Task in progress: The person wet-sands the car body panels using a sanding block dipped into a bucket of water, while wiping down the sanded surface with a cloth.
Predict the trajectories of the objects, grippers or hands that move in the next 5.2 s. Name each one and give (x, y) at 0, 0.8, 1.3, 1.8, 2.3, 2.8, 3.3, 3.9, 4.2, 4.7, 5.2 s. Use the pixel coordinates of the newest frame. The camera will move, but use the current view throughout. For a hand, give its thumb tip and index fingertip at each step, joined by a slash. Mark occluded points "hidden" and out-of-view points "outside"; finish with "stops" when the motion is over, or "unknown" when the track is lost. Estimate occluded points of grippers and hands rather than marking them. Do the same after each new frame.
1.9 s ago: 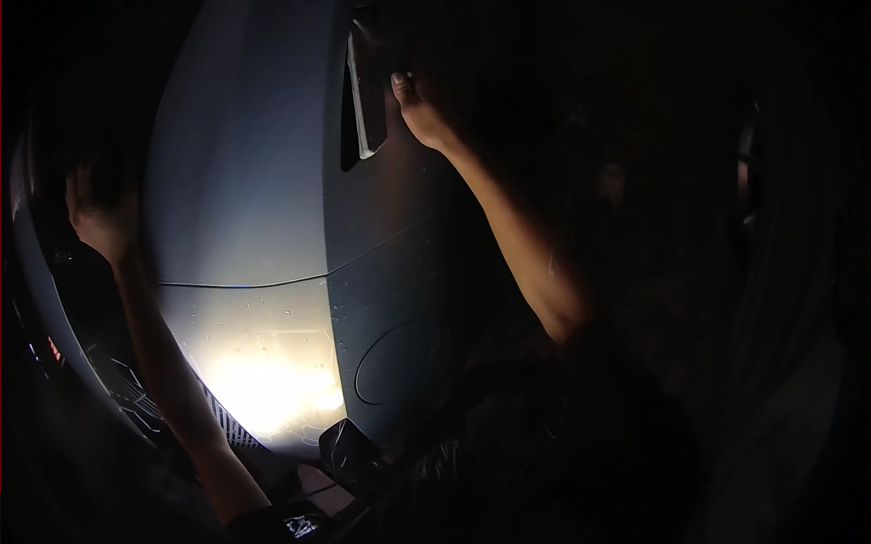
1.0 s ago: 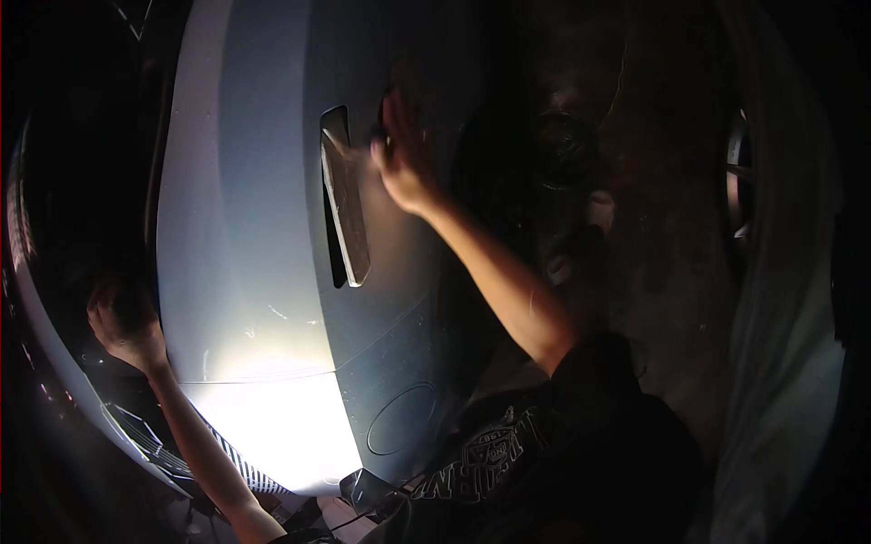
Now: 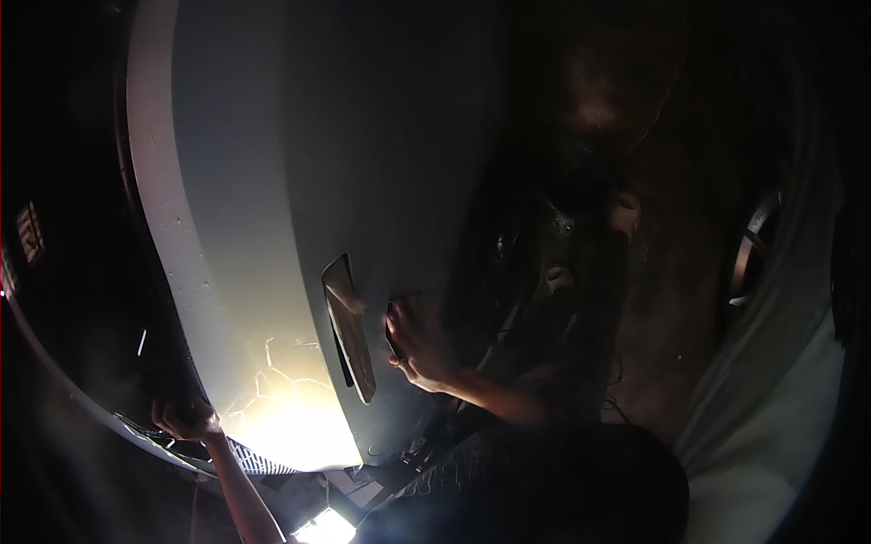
small black sanding block: (396, 330) (391, 329) (385, 323) (430, 154) (457, 70) outside (299, 99) (339, 160) (396, 228) (350, 127) (331, 187)
black cloth: (184, 409) (186, 408) (183, 403) (171, 336) (136, 106) (136, 112) (129, 121) (130, 123) (134, 123) (129, 110) (137, 106)
left hand: (182, 389)/(168, 396) (183, 388)/(169, 392) (179, 384)/(168, 389) (171, 317)/(157, 321) (153, 104)/(114, 81) (149, 129)/(119, 88) (146, 124)/(116, 92) (140, 127)/(112, 93) (149, 131)/(113, 97) (145, 127)/(116, 94) (152, 127)/(122, 92)
right hand: (379, 338)/(375, 292) (379, 342)/(372, 304) (375, 339)/(371, 303) (412, 195)/(429, 151) (429, 120)/(442, 91) (355, 34)/outside (289, 134)/(291, 65) (331, 197)/(326, 135) (381, 209)/(411, 156) (341, 121)/(345, 65) (319, 207)/(311, 137)

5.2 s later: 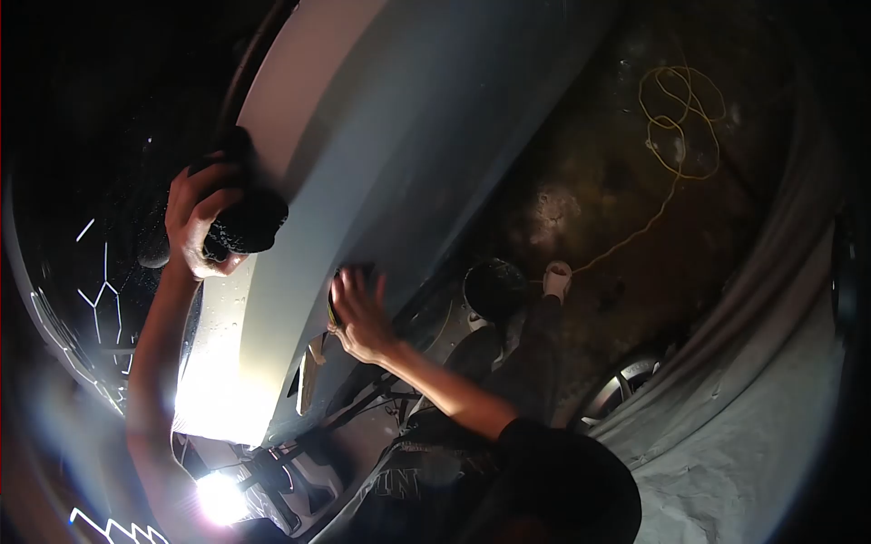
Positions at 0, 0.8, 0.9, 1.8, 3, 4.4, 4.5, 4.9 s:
small black sanding block: (343, 296) (393, 235) (345, 341) (359, 318) (454, 82) outside (481, 50) outside
right hand: (328, 301)/(342, 257) (371, 243)/(412, 207) (331, 329)/(364, 293) (376, 297)/(396, 272) (406, 129)/(435, 92) (501, 12)/outside (458, 58)/(495, 32) outside

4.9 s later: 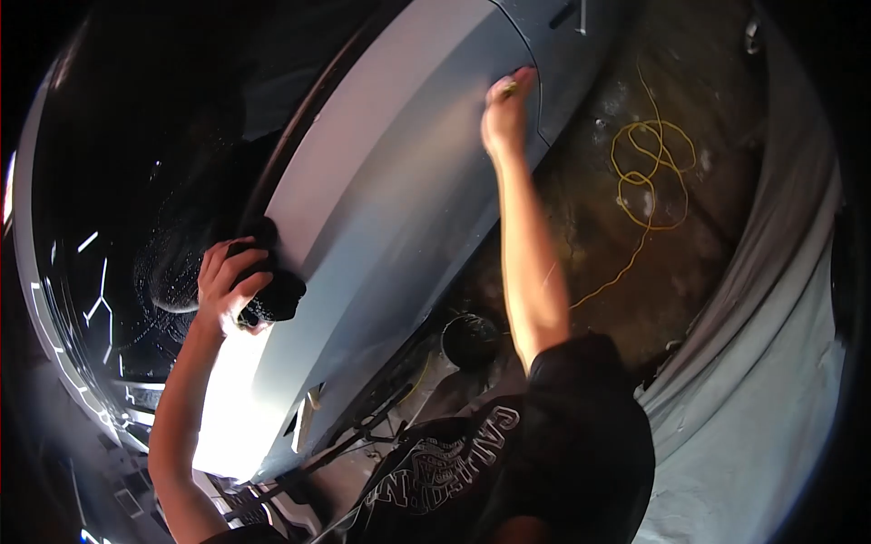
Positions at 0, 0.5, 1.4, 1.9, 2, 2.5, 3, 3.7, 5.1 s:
small black sanding block: (512, 83) (385, 166) (276, 325) (317, 299) (315, 307) (399, 150) (519, 65) (524, 115) (375, 270)
black cloth: (271, 286) (265, 284) (228, 265) (240, 258) (240, 256) (245, 258) (241, 260) (245, 259) (248, 254)
left hand: (273, 303)/(265, 274) (268, 309)/(263, 274) (242, 266)/(216, 260) (246, 272)/(228, 250) (245, 272)/(227, 250) (247, 277)/(231, 252) (249, 276)/(229, 249) (250, 285)/(228, 253) (245, 263)/(233, 242)
right hand: (485, 88)/(515, 69) (362, 189)/(402, 145) (262, 336)/(278, 300) (301, 300)/(324, 256) (307, 310)/(312, 266) (364, 190)/(391, 138) (486, 68)/(514, 60) (517, 100)/(514, 98) (354, 291)/(385, 254)

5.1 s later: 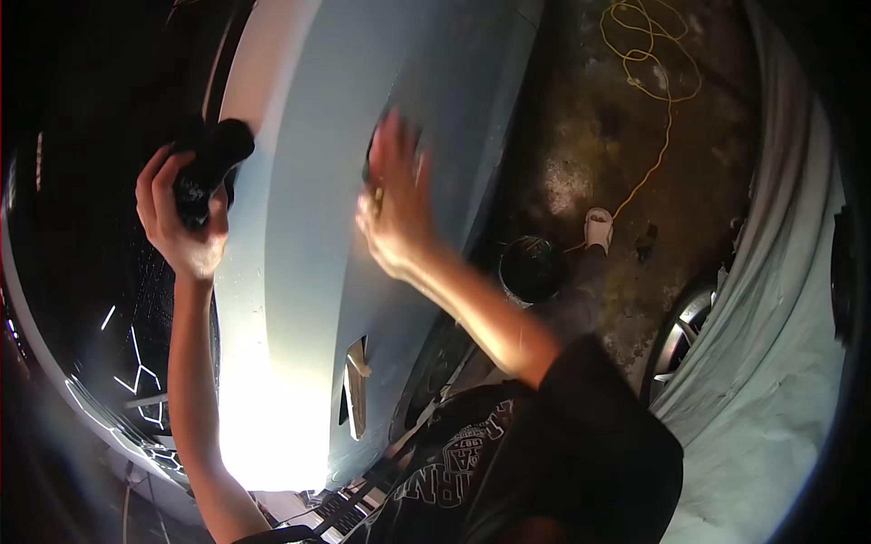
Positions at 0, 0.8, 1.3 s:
small black sanding block: (381, 159) (471, 109) (468, 99)
right hand: (363, 194)/(387, 136) (455, 138)/(466, 115) (452, 111)/(461, 97)

